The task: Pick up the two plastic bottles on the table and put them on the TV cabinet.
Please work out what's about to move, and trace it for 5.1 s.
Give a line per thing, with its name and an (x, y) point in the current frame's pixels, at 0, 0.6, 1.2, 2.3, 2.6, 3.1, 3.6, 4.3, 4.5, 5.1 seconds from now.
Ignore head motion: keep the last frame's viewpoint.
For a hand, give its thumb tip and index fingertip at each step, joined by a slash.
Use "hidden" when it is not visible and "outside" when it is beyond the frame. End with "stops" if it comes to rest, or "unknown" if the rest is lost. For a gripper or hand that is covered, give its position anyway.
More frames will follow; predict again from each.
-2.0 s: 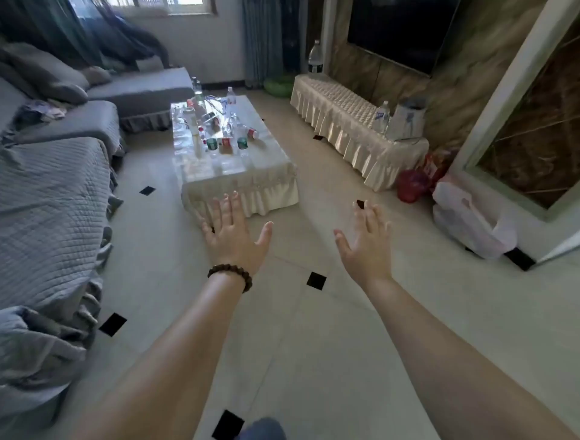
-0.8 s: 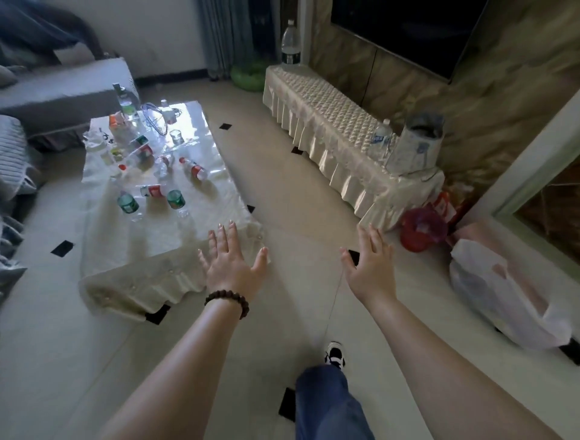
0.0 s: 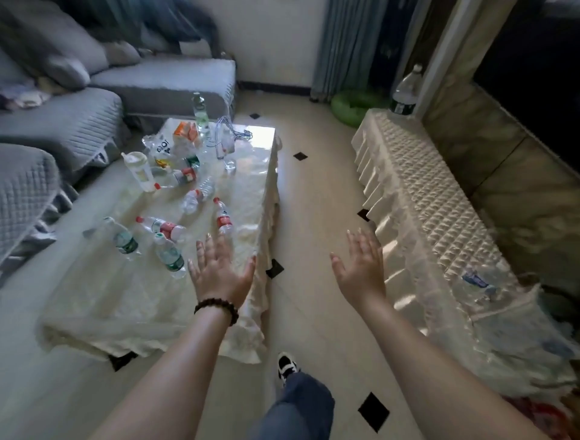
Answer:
green-label water bottle: (169, 256) (169, 256) (169, 256) (179, 234) (187, 232) (177, 197) (203, 151) (310, 118) (334, 110) (384, 84)
red-label, red-cap water bottle: (223, 219) (223, 219) (223, 219) (222, 217) (224, 222) (212, 176) (242, 140) (350, 127) (372, 123) (413, 104)
left hand: (250, 254)/(216, 229) (186, 186)/(145, 178) (177, 184)/(141, 192) (184, 219)/(170, 223) (193, 216)/(177, 222) (185, 180)/(168, 187) (211, 134)/(192, 136) (322, 106)/(307, 103) (346, 100)/(333, 97) (395, 78)/(385, 74)
right hand: (334, 254)/(350, 231) (239, 154)/(240, 139) (204, 154)/(196, 146) (209, 203)/(211, 195) (211, 208)/(220, 202) (202, 168)/(203, 158) (234, 132)/(237, 118) (346, 117)/(360, 110) (369, 111)/(385, 106) (413, 91)/(430, 90)

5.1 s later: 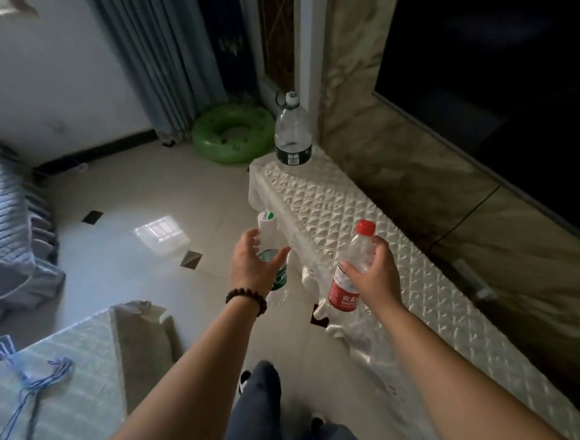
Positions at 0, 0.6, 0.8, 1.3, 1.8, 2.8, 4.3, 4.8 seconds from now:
green-label water bottle: (271, 257) (254, 158) (262, 149) (303, 142) (321, 153) (323, 143) hidden hidden
red-label, red-cap water bottle: (351, 273) (322, 189) (321, 182) (339, 171) (342, 167) (336, 169) (336, 169) hidden
left hand: (288, 248)/(260, 230) (264, 154)/(253, 142) (271, 145)/(263, 136) (310, 145)/(304, 134) (325, 158)/(320, 147) (327, 146)/(322, 132) (316, 277)/(352, 279) outside
right hand: (341, 258)/(370, 235) (316, 170)/(342, 166) (315, 163)/(343, 161) (335, 157)/(356, 156) (334, 162)/(350, 160) (331, 154)/(352, 152) (277, 323)/(282, 357) outside

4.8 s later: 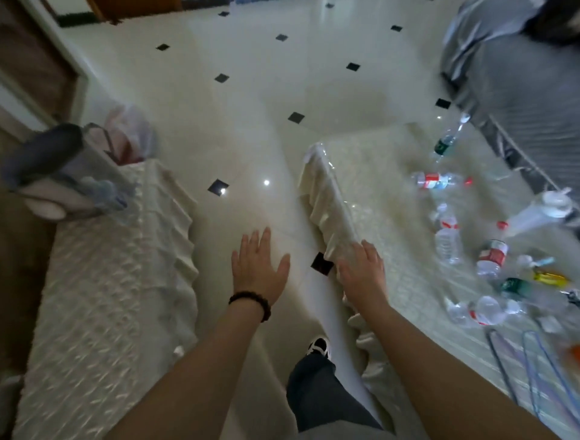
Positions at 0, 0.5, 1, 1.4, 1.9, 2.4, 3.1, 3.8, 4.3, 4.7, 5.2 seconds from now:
red-label, red-cap water bottle: (440, 181) (440, 181) (440, 181) (440, 181) (440, 181) (449, 181) (445, 162) (457, 145) (391, 225) (290, 353) outside
ribbed clear bottle with white cap: (447, 234) (447, 234) (447, 234) (447, 234) (447, 234) (449, 234) (461, 199) (450, 190) (316, 262) (185, 359) outside
left hand: (285, 252)/(264, 225) (385, 172)/(372, 149) (423, 127)/(425, 113) (430, 126)/(436, 116) (433, 176)/(440, 161) (450, 185)/(454, 165) (452, 164)/(452, 151) (454, 148)/(469, 140) (377, 231)/(414, 240) (265, 357)/(310, 384) outside
right hand: (341, 256)/(348, 246) (431, 204)/(445, 198) (450, 166)/(469, 170) (452, 163)/(469, 170) (439, 208)/(465, 212) (443, 216)/(464, 218) (459, 184)/(485, 194) (457, 169)/(484, 194) (337, 252)/(319, 292) (202, 364)/(156, 407) outside

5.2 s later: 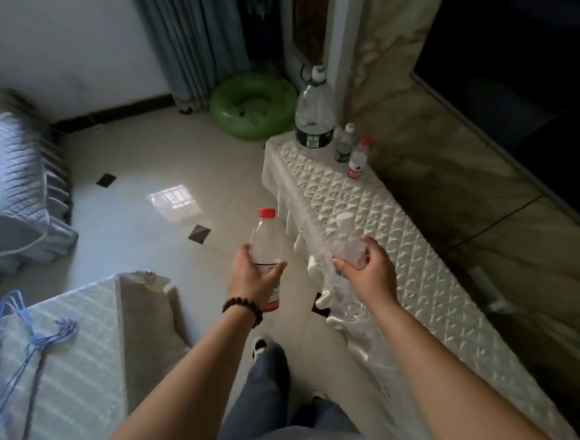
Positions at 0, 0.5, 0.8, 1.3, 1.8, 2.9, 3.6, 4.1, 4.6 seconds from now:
red-label, red-cap water bottle: (266, 259) (295, 187) (325, 169) (353, 172) (355, 179) stops
ribbed clear bottle with white cap: (347, 263) (355, 196) (384, 181) (387, 167) (384, 177) stops
left hand: (287, 261)/(255, 245) (308, 186)/(290, 172) (335, 174)/(320, 159) (363, 179)/(349, 164) (363, 186)/(350, 168) (266, 166)/(241, 154) (89, 433)/outside outside outside
right hand: (334, 259)/(361, 236) (345, 190)/(369, 183) (373, 177)/(394, 173) (378, 171)/(394, 164) (373, 181)/(391, 175) (303, 150)/(304, 139) (136, 327)/(124, 307) outside outside

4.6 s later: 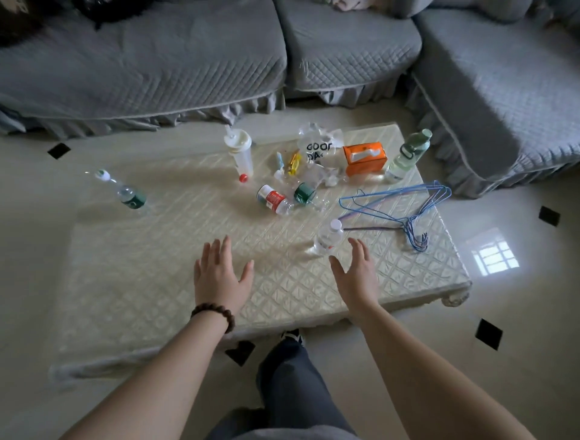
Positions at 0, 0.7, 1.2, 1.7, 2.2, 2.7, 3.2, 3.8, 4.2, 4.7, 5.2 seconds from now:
small clear bottle with white cap: (327, 238) (326, 228) (308, 199) (304, 196) (311, 177) (337, 231) (445, 391) outside outside outside outside
red-label, red-cap water bottle: (269, 197) (269, 197) (270, 198) (264, 192) (252, 165) (274, 192) (385, 294) outside outside outside outside
left hand: (249, 259)/(225, 234) (273, 217)/(254, 204) (269, 177)/(249, 192) (269, 178)/(252, 183) (263, 167)/(241, 150) (282, 205)/(268, 174) (389, 327)/(392, 271) outside outside outside outside
right hand: (333, 256)/(351, 238) (317, 226)/(334, 213) (296, 199)/(312, 185) (292, 196)/(310, 182) (294, 175)/(321, 159) (315, 221)/(356, 219) (437, 374)/(486, 392) outside outside outside outside

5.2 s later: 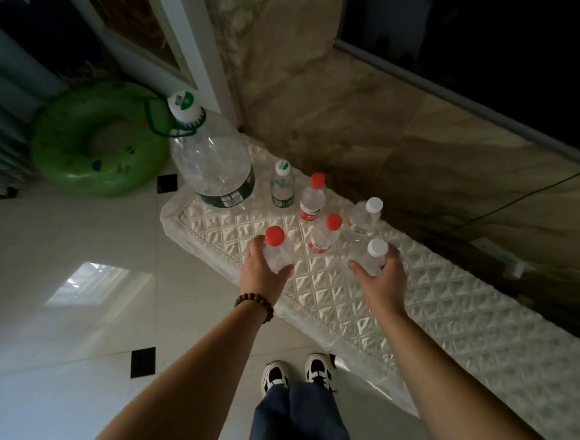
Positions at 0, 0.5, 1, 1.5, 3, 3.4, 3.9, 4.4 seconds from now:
red-label, red-cap water bottle: (277, 251) (297, 223) (293, 227) (293, 227) hidden hidden hidden hidden
left hand: (294, 263)/(268, 238) (306, 232)/(289, 210) (306, 237)/(268, 208) (264, 301)/(226, 256) unknown
right hand: (349, 260)/(374, 243) (341, 260)/(367, 244) (343, 258)/(377, 237) (342, 312)/(362, 269) unknown

